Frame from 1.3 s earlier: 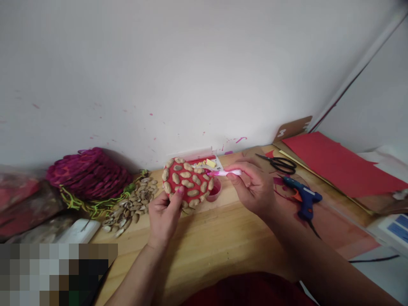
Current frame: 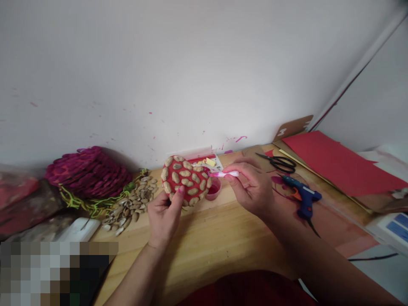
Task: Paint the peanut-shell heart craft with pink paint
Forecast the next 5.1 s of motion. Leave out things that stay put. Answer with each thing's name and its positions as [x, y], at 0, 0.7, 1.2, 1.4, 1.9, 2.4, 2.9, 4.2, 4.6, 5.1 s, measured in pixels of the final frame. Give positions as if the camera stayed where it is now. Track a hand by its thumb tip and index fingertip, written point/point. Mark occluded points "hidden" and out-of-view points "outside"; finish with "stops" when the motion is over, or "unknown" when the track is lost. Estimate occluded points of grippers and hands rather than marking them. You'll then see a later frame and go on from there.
red heart craft with peanut shells: [185, 180] [184, 179] [176, 174] [173, 172] [177, 175] [179, 180] [181, 182] stops
pink and white paintbrush: [222, 173] [223, 173] [217, 175] [212, 181] [213, 179] [217, 165] [217, 166] [217, 168] [220, 164] [222, 163]
left hand: [185, 189]/[181, 201] [180, 187]/[178, 201] [173, 180]/[173, 194] [173, 178]/[172, 190] [175, 183]/[173, 196] [174, 184]/[173, 194] [175, 184]/[173, 196] [175, 183]/[173, 193] [177, 183]/[172, 193] [178, 184]/[170, 194]
right hand: [229, 174]/[224, 173] [228, 174]/[224, 172] [216, 174]/[217, 176] [209, 180]/[215, 183] [211, 176]/[215, 179] [222, 161]/[220, 163] [222, 161]/[219, 164] [221, 164]/[219, 168] [225, 159]/[223, 163] [226, 157]/[224, 161]

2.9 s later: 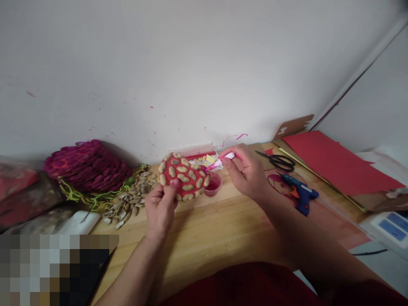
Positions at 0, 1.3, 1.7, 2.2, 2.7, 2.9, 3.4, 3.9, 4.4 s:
pink and white paintbrush: [219, 162] [219, 165] [222, 161] [224, 159] [222, 162] [226, 159] [224, 159] [228, 155] [228, 156]
left hand: [176, 180]/[174, 192] [176, 179]/[174, 189] [178, 179]/[173, 188] [179, 179]/[171, 189] [177, 179]/[166, 193] stops
right hand: [224, 157]/[221, 161] [223, 161]/[220, 165] [227, 156]/[225, 160] [228, 153]/[226, 158] [228, 155]/[225, 159] [229, 153]/[226, 157] [228, 152]/[226, 157] [235, 146]/[230, 152] [237, 145]/[232, 152]

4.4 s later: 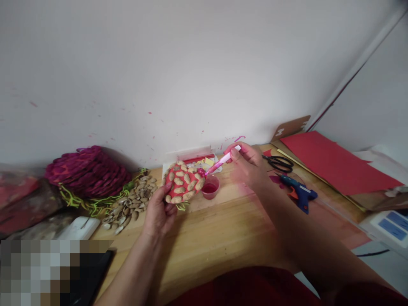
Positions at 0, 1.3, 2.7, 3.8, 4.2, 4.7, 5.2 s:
red heart craft with peanut shells: [182, 183] [182, 184] [182, 174] [179, 175] stops
left hand: [174, 182]/[165, 196] [172, 185]/[163, 196] [177, 183]/[174, 193] [182, 186]/[181, 193] [181, 186]/[180, 191] [180, 185]/[178, 191] [178, 184]/[177, 188]
right hand: [231, 148]/[228, 155] [235, 144]/[230, 154] [237, 147]/[232, 149] [227, 162]/[220, 156] stops

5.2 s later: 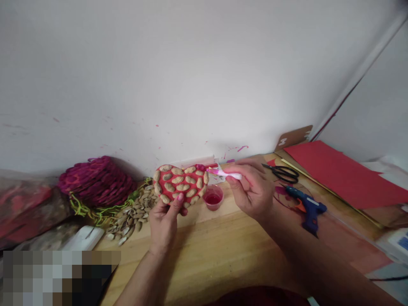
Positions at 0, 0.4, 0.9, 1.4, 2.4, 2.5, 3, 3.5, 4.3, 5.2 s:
pink and white paintbrush: [224, 173] [225, 171] [224, 170] [224, 174] [218, 184] [215, 191] [215, 189] [219, 175] [217, 181] [218, 179]
right hand: [229, 176]/[223, 172] [229, 171]/[224, 171] [230, 170]/[225, 170] [229, 173]/[225, 171] [216, 179]/[218, 182] [212, 187]/[216, 187] [213, 185]/[217, 186] [223, 172]/[220, 173] [220, 179]/[216, 179] [221, 177]/[217, 177]

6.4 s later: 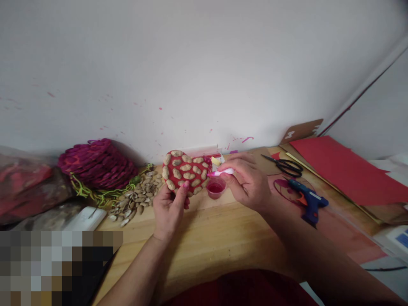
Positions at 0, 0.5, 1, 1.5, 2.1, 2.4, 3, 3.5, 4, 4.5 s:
pink and white paintbrush: [221, 173] [227, 169] [218, 183] [232, 162] [229, 159] [228, 161] [221, 174] [219, 177] [216, 179] [216, 179]
left hand: [190, 182]/[185, 193] [189, 182]/[184, 193] [188, 181]/[183, 191] [183, 178]/[180, 185] [185, 180]/[182, 186] [184, 180]/[182, 187] [185, 180]/[182, 190] [186, 179]/[182, 189] [189, 180]/[183, 193] [189, 180]/[183, 192]
right hand: [225, 171]/[219, 174] [230, 166]/[227, 169] [216, 180]/[219, 184] [234, 154]/[233, 160] [236, 153]/[231, 156] [234, 156]/[230, 158] [222, 173]/[218, 176] [219, 178]/[216, 179] [217, 181]/[211, 183] [218, 180]/[213, 182]

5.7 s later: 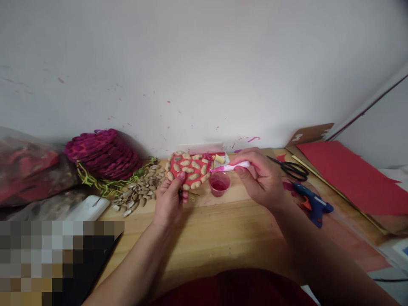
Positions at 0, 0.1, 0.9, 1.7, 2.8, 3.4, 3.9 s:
pink and white paintbrush: [231, 167] [231, 166] [237, 157] stops
right hand: [235, 167]/[231, 167] [238, 164]/[234, 163] [247, 152]/[242, 155] [246, 151]/[240, 156] [245, 157]/[240, 158] [239, 162]/[235, 162] [245, 156]/[240, 156]

